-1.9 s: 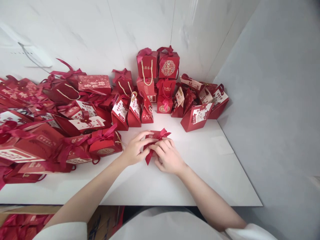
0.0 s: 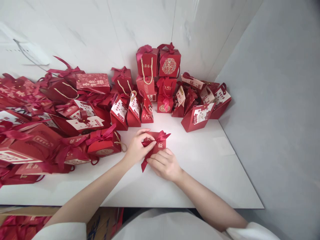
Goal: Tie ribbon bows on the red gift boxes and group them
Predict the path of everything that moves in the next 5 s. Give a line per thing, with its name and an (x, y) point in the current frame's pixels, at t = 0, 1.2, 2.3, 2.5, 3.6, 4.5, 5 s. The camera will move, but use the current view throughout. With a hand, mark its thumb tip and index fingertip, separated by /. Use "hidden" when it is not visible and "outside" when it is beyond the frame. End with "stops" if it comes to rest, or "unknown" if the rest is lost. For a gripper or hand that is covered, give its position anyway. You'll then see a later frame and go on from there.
red gift box with double-happiness label and ribbon bow: (157, 145) (155, 153) (157, 154) (157, 154) (154, 153) stops
left hand: (154, 141)/(153, 141) (153, 149)/(152, 149) (155, 150)/(155, 150) (155, 150)/(155, 150) (147, 150)/(147, 151) (151, 148)/(139, 150) (150, 148)/(139, 152)
right hand: (151, 161)/(146, 163) (160, 146)/(158, 143) (162, 144)/(165, 152) (162, 142)/(166, 149) (164, 145)/(164, 152) (162, 145)/(167, 152) (162, 144)/(170, 151)

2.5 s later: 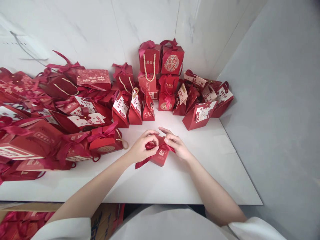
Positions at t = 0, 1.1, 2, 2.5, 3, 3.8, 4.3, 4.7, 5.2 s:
red gift box with double-happiness label and ribbon bow: (159, 151) (156, 150) (156, 150) (156, 150) (156, 150) (158, 153) (154, 152) (150, 150) (157, 130)
left hand: (157, 147)/(157, 147) (149, 147)/(149, 148) (153, 145)/(141, 147) (152, 145)/(141, 148) (153, 142)/(146, 146) (155, 151)/(155, 149) (144, 150)/(140, 149) (138, 166)/(148, 135) (157, 149)/(148, 125)
right hand: (165, 139)/(168, 146) (166, 142)/(166, 149) (164, 142)/(169, 149) (165, 141)/(172, 149) (165, 140)/(170, 149) (166, 137)/(166, 144) (167, 138)/(166, 141) (166, 156)/(161, 136) (166, 134)/(167, 127)

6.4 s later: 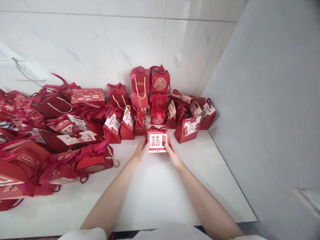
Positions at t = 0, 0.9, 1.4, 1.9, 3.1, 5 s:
right hand: (165, 143)/(165, 132) (164, 144)/(165, 131) (163, 144)/(167, 131) (164, 144)/(169, 131) (164, 143)/(167, 131) (175, 143)/(171, 135)

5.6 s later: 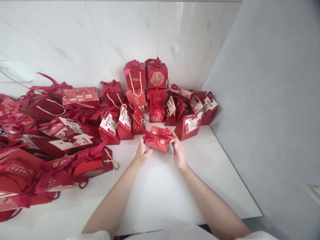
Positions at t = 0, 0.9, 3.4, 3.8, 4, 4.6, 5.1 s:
red gift box with double-happiness label and ribbon bow: (158, 139) (153, 156) hidden hidden hidden hidden hidden
red gift box with ribbon bow and gold cord handle: (93, 163) (93, 163) (93, 163) (93, 163) (93, 163) (94, 165) (125, 166)
left hand: (153, 148)/(148, 136) (152, 138)/(146, 135) unknown
right hand: (175, 143)/(169, 146) (177, 140)/(168, 132) (166, 145)/(165, 147) (166, 145)/(164, 147) stops

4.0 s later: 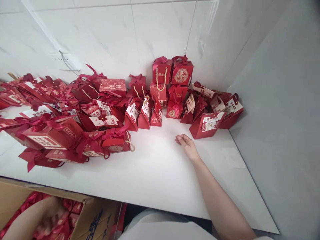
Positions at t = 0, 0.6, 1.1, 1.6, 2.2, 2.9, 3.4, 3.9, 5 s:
red gift box with ribbon bow and gold cord handle: (116, 141) (116, 140) (140, 148) (173, 138) (166, 143) (162, 150) (162, 150) (161, 152) (158, 152)
right hand: (179, 136)/(176, 138) (178, 137)/(176, 138) (178, 137)/(176, 137) (187, 132)/(183, 125) (180, 138)/(177, 133) (175, 145)/(170, 143) (173, 146)/(169, 143) (171, 143)/(169, 136) (169, 161)/(168, 165)

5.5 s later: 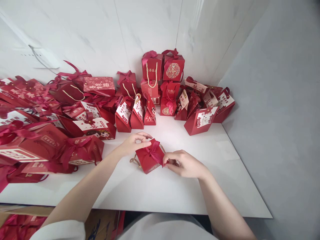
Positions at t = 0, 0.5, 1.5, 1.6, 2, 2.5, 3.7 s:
red gift box with ribbon bow and gold cord handle: (150, 155) (155, 150) (157, 155) (158, 155) (159, 154) (159, 155) (166, 108)
left hand: (152, 145)/(143, 149) (154, 146)/(147, 144) (144, 151)/(155, 140) (146, 150)/(154, 140) (153, 150)/(152, 151) (154, 142)/(152, 143) (154, 96)/(157, 93)
right hand: (168, 165)/(165, 168) (168, 187)/(166, 185) (164, 144)/(163, 142) (164, 143)/(164, 144) (168, 143)/(164, 140) (167, 143)/(167, 145) (179, 95)/(177, 90)

